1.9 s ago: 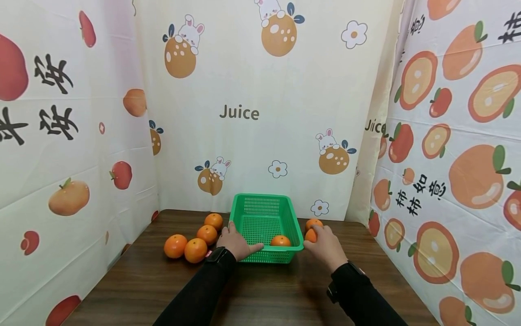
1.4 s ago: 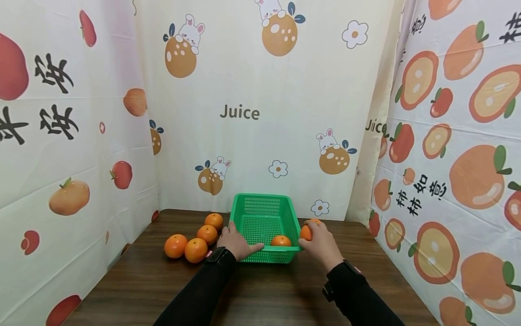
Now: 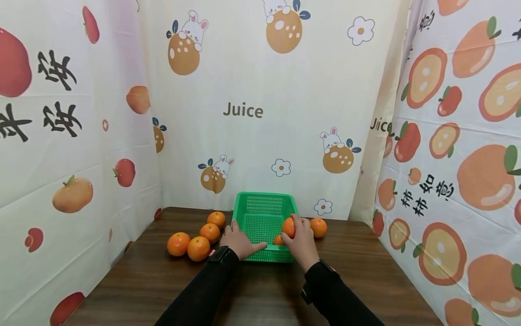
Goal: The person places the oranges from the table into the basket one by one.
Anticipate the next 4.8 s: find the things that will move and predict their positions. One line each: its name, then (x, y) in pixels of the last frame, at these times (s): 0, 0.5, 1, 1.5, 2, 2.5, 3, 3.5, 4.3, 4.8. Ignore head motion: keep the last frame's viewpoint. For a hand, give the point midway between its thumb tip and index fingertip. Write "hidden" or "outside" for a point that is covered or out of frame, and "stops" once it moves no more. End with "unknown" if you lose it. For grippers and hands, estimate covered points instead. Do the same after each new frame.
orange: (291, 227) (279, 227) (274, 227) (273, 229) (272, 230) (268, 233) (266, 236) (263, 239) hidden hidden
right hand: (287, 225) (272, 225) (265, 227) (265, 229) (263, 229) (262, 234) (260, 239) (258, 240) stops

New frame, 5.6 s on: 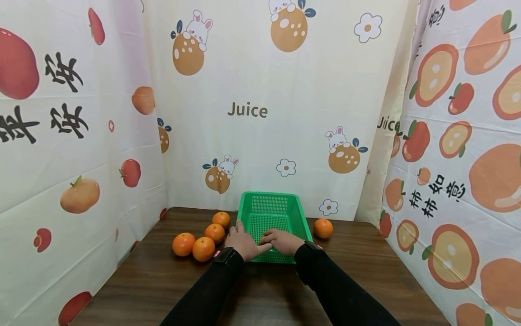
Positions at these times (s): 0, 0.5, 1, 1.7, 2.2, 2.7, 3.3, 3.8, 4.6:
right hand: (263, 245) (263, 241) (264, 238) (266, 241) (266, 239) (268, 237) (287, 240) (315, 227) (324, 236)

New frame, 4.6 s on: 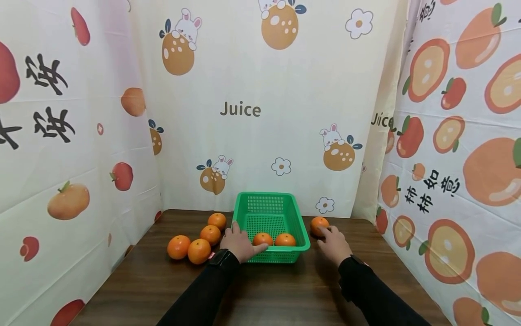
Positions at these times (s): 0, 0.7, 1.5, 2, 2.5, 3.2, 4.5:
orange: (320, 227) (320, 227) (317, 223) (318, 227) (320, 241) (317, 252) (318, 250)
right hand: (320, 235) (316, 228) (314, 224) (314, 228) (314, 240) (308, 252) (310, 252)

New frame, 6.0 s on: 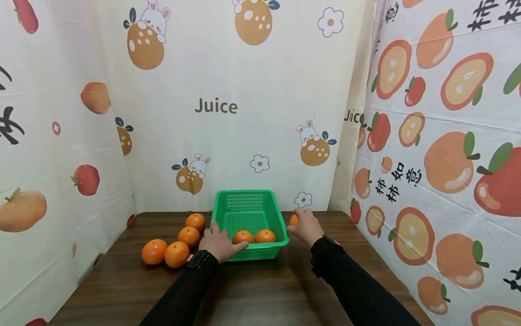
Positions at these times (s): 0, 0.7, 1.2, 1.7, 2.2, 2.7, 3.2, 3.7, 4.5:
orange: (297, 222) (285, 212) (274, 215) (273, 213) (269, 215) (267, 217) (266, 219) (264, 223) (263, 225)
right hand: (291, 224) (277, 211) (267, 214) (266, 212) (260, 216) (259, 218) (260, 218) (257, 223) (257, 225)

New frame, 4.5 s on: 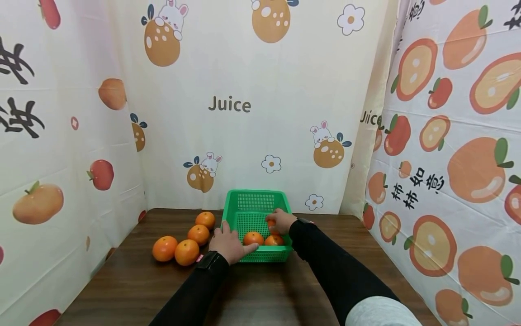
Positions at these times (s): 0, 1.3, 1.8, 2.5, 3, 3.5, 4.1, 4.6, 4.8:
left hand: (245, 240) (245, 240) (245, 240) (245, 241) (244, 241) (245, 240) (246, 240) (213, 228) (199, 235)

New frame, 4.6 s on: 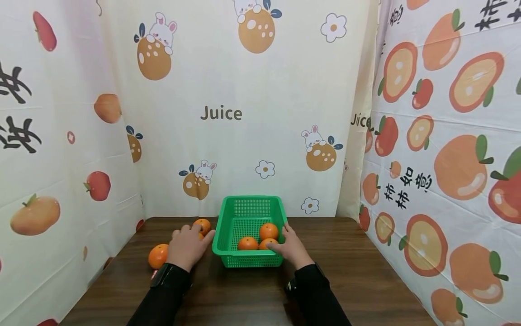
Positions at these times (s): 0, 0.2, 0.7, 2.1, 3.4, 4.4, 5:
orange: (182, 259) (182, 259) (184, 258) (195, 267) (197, 267) stops
left hand: (206, 233) (192, 240) (187, 254) (201, 260) (203, 270) stops

